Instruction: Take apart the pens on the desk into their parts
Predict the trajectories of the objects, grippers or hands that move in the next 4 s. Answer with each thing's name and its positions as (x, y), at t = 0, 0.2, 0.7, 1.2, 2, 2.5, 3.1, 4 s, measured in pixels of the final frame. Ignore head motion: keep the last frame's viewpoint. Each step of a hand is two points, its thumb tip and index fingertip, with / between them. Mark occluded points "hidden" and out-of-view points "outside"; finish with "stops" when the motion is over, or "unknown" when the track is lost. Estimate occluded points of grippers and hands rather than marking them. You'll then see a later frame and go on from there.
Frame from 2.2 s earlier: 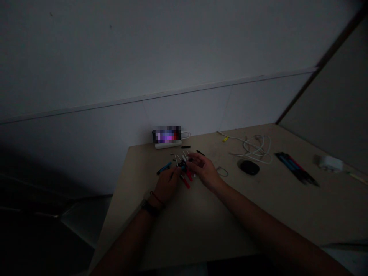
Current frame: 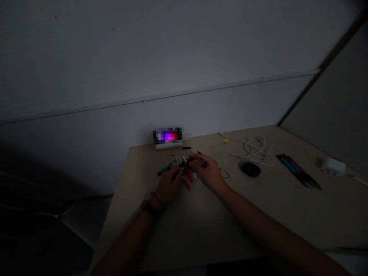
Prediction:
left hand: (184, 172)/(186, 176) (183, 171)/(184, 177) (184, 171)/(182, 180) (183, 171)/(181, 181) (183, 170)/(179, 184) (182, 170)/(180, 183) (184, 174)/(180, 185) (183, 172)/(181, 182)
right hand: (190, 164)/(190, 158) (193, 159)/(193, 155) (192, 159)/(193, 156) (190, 162)/(189, 159) (194, 157)/(194, 159) (195, 158)/(194, 155) (184, 168)/(184, 172) (187, 164)/(186, 168)

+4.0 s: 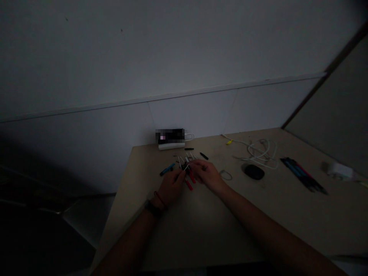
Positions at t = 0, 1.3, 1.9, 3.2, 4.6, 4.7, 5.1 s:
blue pen: (168, 169) (168, 169) (181, 171) (192, 167) (198, 157) (197, 158) (195, 158)
left hand: (186, 172)/(184, 183) (175, 168)/(178, 174) (173, 162)/(177, 163) (190, 176)/(192, 178) (176, 169)/(181, 165) (176, 170)/(180, 165) (176, 169)/(177, 160)
right hand: (190, 165)/(189, 169) (194, 163)/(194, 167) (185, 177)/(186, 173) (196, 161)/(203, 157) (198, 159)/(199, 157) (199, 159)/(200, 157) (196, 161)/(197, 162)

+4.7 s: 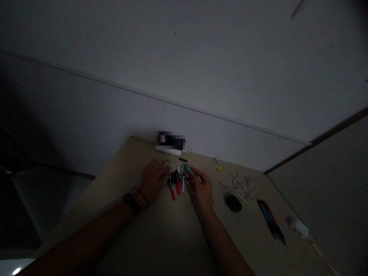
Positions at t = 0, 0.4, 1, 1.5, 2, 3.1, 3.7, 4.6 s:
left hand: (166, 174)/(171, 171) (166, 174)/(170, 165) (153, 171)/(159, 165) (146, 193)/(148, 175) (147, 202)/(149, 179) (165, 208)/(166, 192) (169, 199)/(170, 180) (170, 203)/(171, 189)
right hand: (192, 172)/(192, 171) (189, 173)/(188, 174) (184, 189)/(180, 185) (213, 219)/(216, 204) (262, 229)/(269, 222) (182, 213)/(185, 200) (174, 192)/(181, 181) (180, 188)/(182, 183)

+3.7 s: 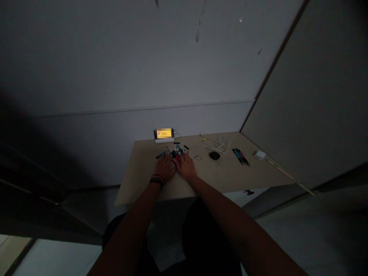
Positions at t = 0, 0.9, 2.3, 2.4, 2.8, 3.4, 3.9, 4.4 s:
left hand: (175, 167)/(172, 157) (176, 169)/(174, 162) (171, 168)/(173, 165) (171, 169)/(173, 166) (172, 167)/(174, 166) (171, 167)/(173, 166) (172, 166)/(173, 165) (163, 161)/(165, 155)
right hand: (176, 162)/(179, 156) (179, 159)/(180, 157) (174, 161)/(172, 159) (174, 161)/(171, 159) (174, 162)/(171, 159) (175, 163)/(172, 160) (179, 163)/(177, 162) (180, 162)/(180, 163)

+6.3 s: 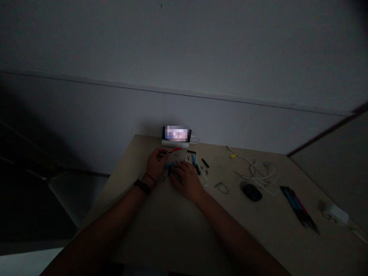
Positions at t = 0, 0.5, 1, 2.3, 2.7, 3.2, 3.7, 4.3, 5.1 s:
red pen: (173, 151) (172, 151) (173, 151) (175, 153) (176, 153) (175, 154) (175, 157) (177, 159) (181, 160)
left hand: (168, 154)/(168, 153) (169, 154)/(168, 153) (169, 154)/(168, 153) (172, 156)/(170, 156) (172, 156)/(170, 156) (171, 155)/(170, 155) (168, 154)/(168, 156) (171, 155)/(170, 158) (177, 163)/(178, 161)
right hand: (172, 177)/(170, 172) (172, 177)/(170, 174) (173, 178)/(171, 175) (176, 175)/(172, 178) (176, 175)/(173, 176) (176, 175)/(176, 175) (184, 165)/(183, 168) (188, 161)/(186, 160) (192, 160)/(189, 158)

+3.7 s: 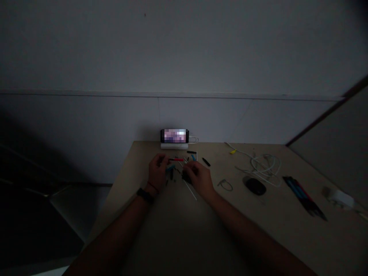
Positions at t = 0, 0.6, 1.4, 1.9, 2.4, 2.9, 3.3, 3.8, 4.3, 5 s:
white pen refill: hidden hidden hidden hidden hidden hidden hidden (180, 178) (180, 179) (203, 163)
pile of pen parts: (186, 175) (186, 175) (186, 175) (185, 170) (187, 171) (186, 171) (184, 172) (175, 174) stops
left hand: (168, 157)/(169, 160) (171, 158)/(170, 161) (178, 165)/(179, 164) (173, 161)/(173, 156) (173, 159)/(172, 156) (173, 160)/(172, 156) (173, 160)/(173, 157) (174, 160)/(173, 157) (174, 160)/(174, 158) (177, 164)/(178, 160)
right hand: (185, 167)/(184, 169) (189, 162)/(187, 161) (192, 161)/(189, 159) (182, 173)/(181, 172) (187, 185)/(186, 185) (193, 186)/(189, 187) (185, 183)/(184, 184) (182, 180)/(175, 181) (181, 176)/(177, 172) (196, 165)/(191, 165)

